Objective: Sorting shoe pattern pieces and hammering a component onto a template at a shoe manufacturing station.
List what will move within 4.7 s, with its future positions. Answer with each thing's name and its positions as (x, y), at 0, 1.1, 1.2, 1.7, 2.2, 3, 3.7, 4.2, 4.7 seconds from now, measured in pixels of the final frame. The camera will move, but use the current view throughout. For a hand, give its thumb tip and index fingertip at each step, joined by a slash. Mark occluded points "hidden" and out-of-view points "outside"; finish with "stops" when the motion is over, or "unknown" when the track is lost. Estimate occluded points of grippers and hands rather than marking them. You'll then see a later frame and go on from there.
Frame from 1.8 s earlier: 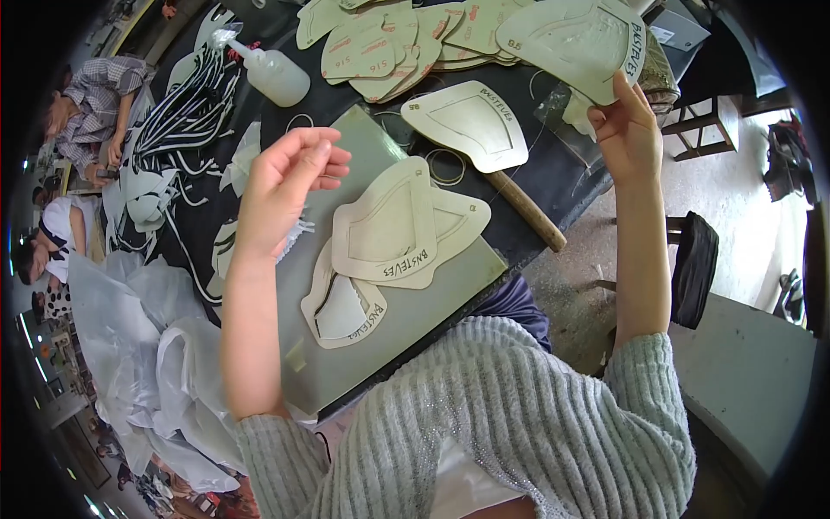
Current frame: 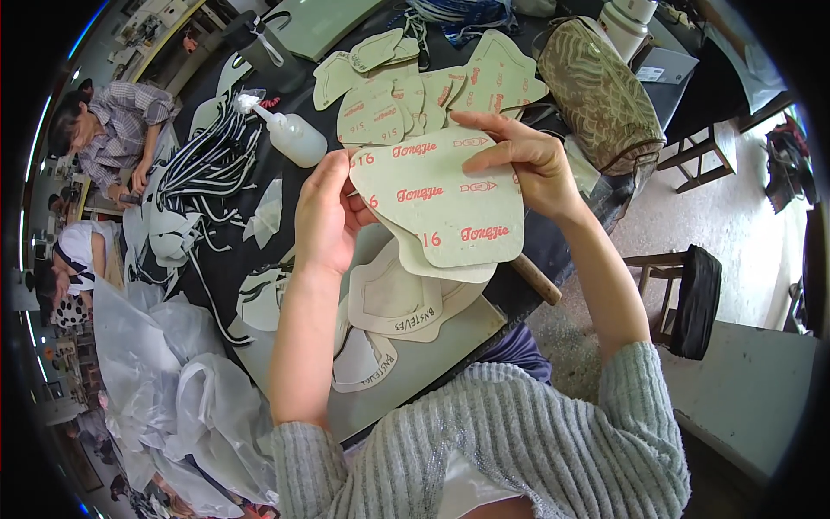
cardboard shoe pattern template: (441, 195) (526, 194) (534, 197) (523, 198) stops
pair of cardboard shoe patterns: (370, 114) (370, 114) (370, 114) (370, 114) (372, 104) (348, 103) (324, 108) (323, 100) (380, 99)
left hand: (348, 154)/(368, 155) (410, 159)/(411, 154) (390, 143)/(383, 134) (415, 135)/(379, 107) (411, 130)/(384, 112) (353, 110)/(338, 95) (296, 117)/(311, 94) (340, 94)/(324, 90) (391, 123)/(385, 96)
right hand: (480, 181)/(469, 169) (534, 204)/(533, 177) (546, 199)/(552, 176) (540, 207)/(562, 177) stops

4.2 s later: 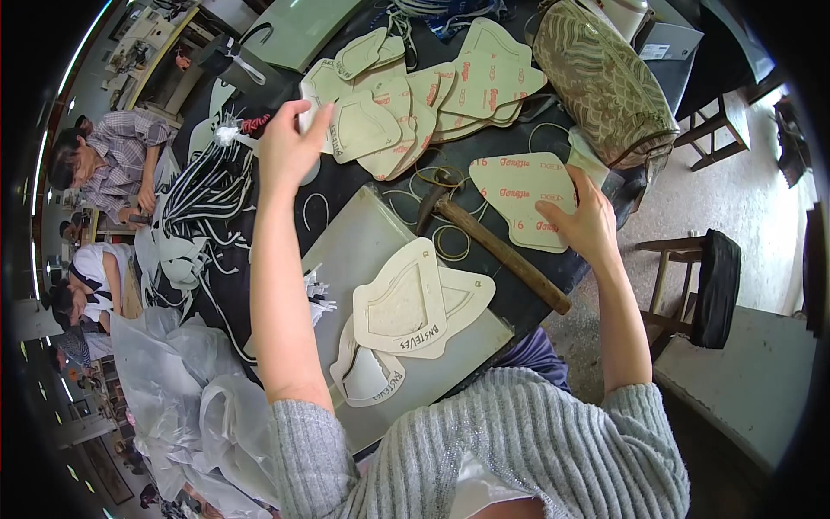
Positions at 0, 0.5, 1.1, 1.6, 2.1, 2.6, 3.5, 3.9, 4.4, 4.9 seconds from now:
cardboard shoe pattern template: (527, 197) (528, 197) (544, 209) (538, 187) (558, 234) (528, 199) hidden hidden hidden hidden
pair of cardboard shoe patterns: (311, 114) (373, 105) (484, 149) (456, 118) (494, 204) (483, 119) (537, 210) (535, 188) (547, 181) (547, 181)
pair of cardboard shoe patterns: hidden hidden hidden hidden hidden hidden (384, 132) (385, 112) (360, 109) (366, 102)
left hand: (326, 107)/(312, 103) (386, 129)/(377, 102) (411, 132)/(428, 112) (380, 121)/(391, 96) (450, 145)/(460, 141) (398, 150)/(409, 137) (515, 212)/(502, 170) (403, 140)/(374, 114) (359, 111)/(352, 113) (376, 129)/(363, 129)

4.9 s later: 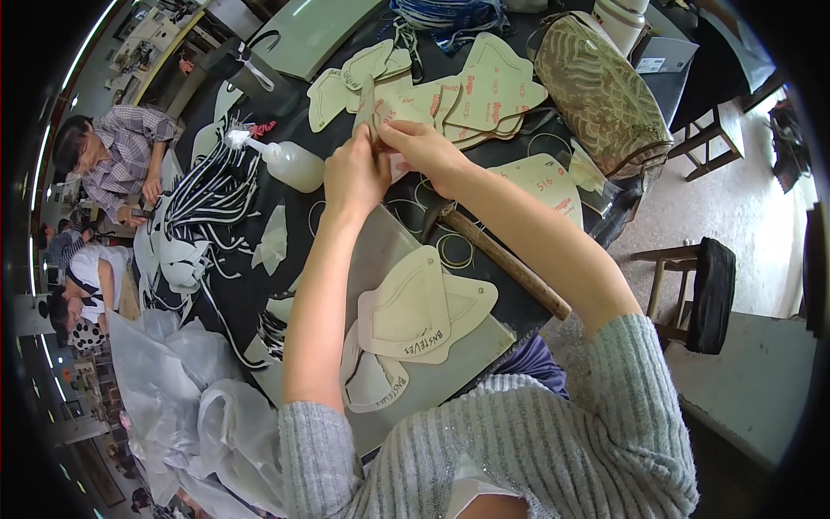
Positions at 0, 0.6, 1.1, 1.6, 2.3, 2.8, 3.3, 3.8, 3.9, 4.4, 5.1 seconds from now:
pair of cardboard shoe patterns: (373, 114) (390, 188) (520, 174) (545, 202) (538, 227) (538, 227) (538, 227) (538, 227) (538, 227) hidden hidden
pair of cardboard shoe patterns: hidden hidden (415, 132) (415, 132) (378, 125) (467, 143) (487, 144) (493, 170) (499, 164) (550, 165) (557, 206)
left hand: (381, 141)/(368, 140) (254, 146)/(315, 136) (467, 144)/(467, 144) (499, 165)/(490, 142) (333, 125)/(342, 110) (361, 128)/(385, 128) (373, 132)/(396, 124) (464, 152)/(460, 134) (464, 145)/(465, 123) (493, 152)/(498, 138) (506, 171)/(504, 159)
right hand: (383, 129)/(377, 138) (408, 159)/(394, 143) (540, 156)/(536, 132) (564, 210)/(577, 178) (560, 178)/(562, 155) (550, 136)/(537, 132) (560, 132)/(547, 120) (498, 158)/(556, 114) (537, 147)/(550, 114) (512, 236)/(495, 205) (566, 214)/(557, 228)

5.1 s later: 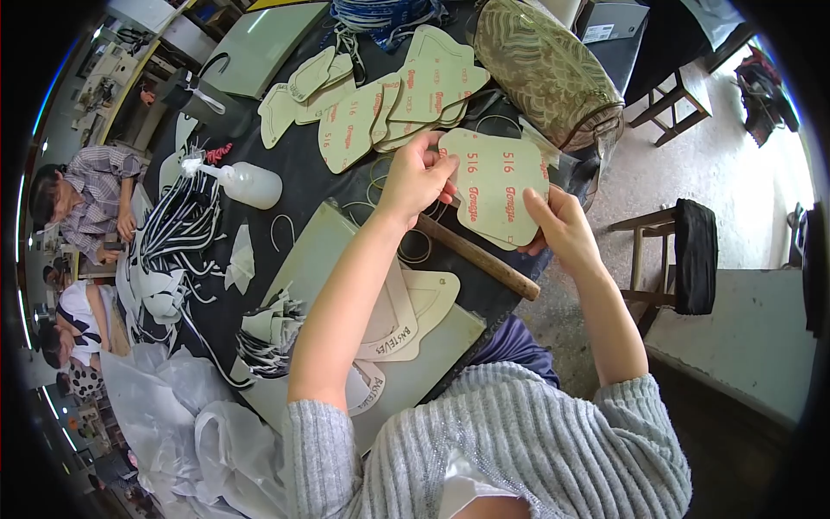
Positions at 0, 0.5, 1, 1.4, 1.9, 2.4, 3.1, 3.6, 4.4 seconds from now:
pair of cardboard shoe patterns: (497, 184) (514, 190) (514, 190) (514, 190) (514, 190) (514, 190) (514, 190) hidden hidden
pair of cardboard shoe patterns: (348, 130) (352, 114) (332, 113) (402, 140) (397, 145) (405, 146) (413, 209) (493, 181) (492, 181)
pair of cardboard shoe patterns: hidden hidden hidden (360, 115) (360, 115) (360, 115) (360, 115) (360, 115) (306, 102)
left hand: (457, 159)/(454, 147) (380, 153)/(349, 117) (311, 136)/(314, 125) (401, 168)/(358, 120) (400, 172)/(357, 121) (412, 195)/(397, 162) (408, 193)/(353, 150) (465, 174)/(436, 148) (296, 126)/(306, 132)
right hand: (523, 193)/(516, 208) (532, 183)/(559, 196) (487, 167)/(484, 171) (452, 139)/(448, 128) (450, 158)/(453, 142) (460, 168)/(454, 143) (473, 174)/(466, 161) (526, 186)/(537, 160) (525, 151)/(530, 120)

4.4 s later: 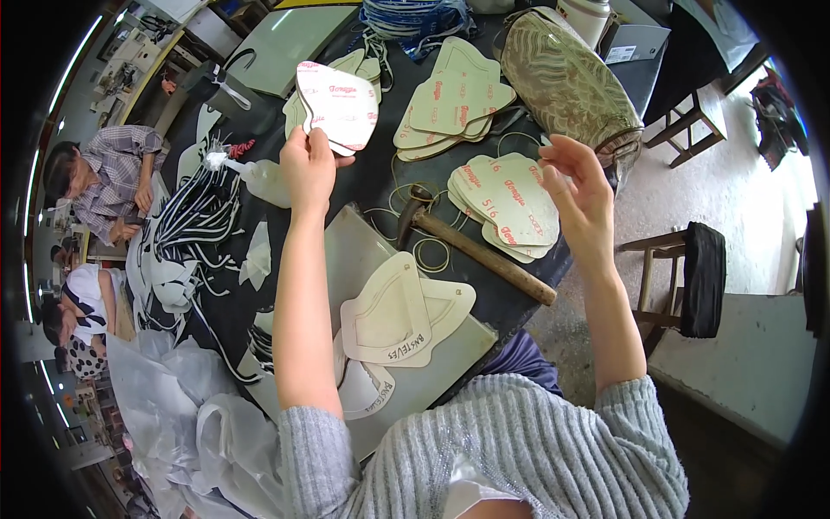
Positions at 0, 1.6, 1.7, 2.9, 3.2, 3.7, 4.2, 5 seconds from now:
pair of cardboard shoe patterns: (337, 106) (451, 148) (452, 148) (448, 178) (431, 192) (510, 194) (508, 201) (508, 201)
left hand: (320, 128)/(329, 135) (386, 186)/(406, 184) (385, 186)/(405, 184) (412, 217)/(445, 196) (440, 217)/(437, 193) (490, 204)/(473, 160) (456, 132)/(419, 88) (441, 129)/(401, 87)
right hand: (546, 169)/(552, 139) (522, 152)/(480, 136) (523, 152)/(480, 136) (508, 148)/(483, 158) (465, 191)/(475, 150) (533, 182)/(546, 155) (526, 162)/(535, 127) (490, 85)/(498, 78)

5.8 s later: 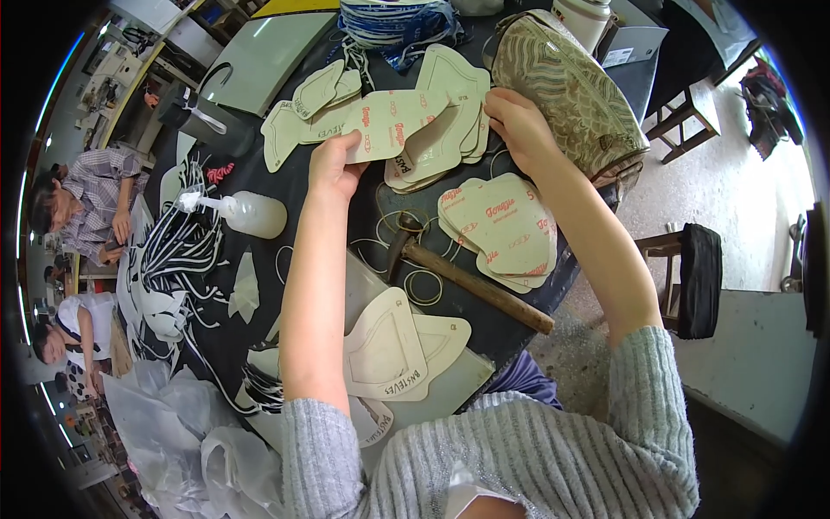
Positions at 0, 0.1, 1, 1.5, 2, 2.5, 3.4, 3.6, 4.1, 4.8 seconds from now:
stack of cardboard shoe patterns: (421, 130) (418, 130) (427, 146) (386, 149) (383, 152) (412, 154) (406, 151) (409, 150) (405, 186) (405, 186)
cardboard shoe pattern template: (384, 348) (384, 348) (384, 348) (384, 348) (384, 348) (384, 348) (384, 348) (384, 348) (364, 349) (358, 310)
cardboard shoe pattern template: (441, 341) (441, 341) (441, 341) (441, 341) (441, 341) (441, 341) (441, 341) (441, 341) (424, 332) (427, 301)
left hand: (359, 131)/(356, 123) (349, 132)/(349, 122) (385, 131)/(368, 140) (354, 131)/(349, 98) (369, 163)/(341, 132) (362, 108)/(375, 108) (393, 117)/(360, 96) (412, 232)/(380, 174) (357, 303)/(344, 294) (391, 340)/(390, 338)
right hand: (482, 96)/(482, 92) (483, 95)/(482, 90) (478, 91)/(477, 95) (410, 125)/(399, 74) (414, 153)/(409, 119) (410, 145)/(423, 82) (415, 150)/(421, 120) (426, 144)/(437, 116) (440, 323)/(439, 279) (446, 285)/(429, 274)

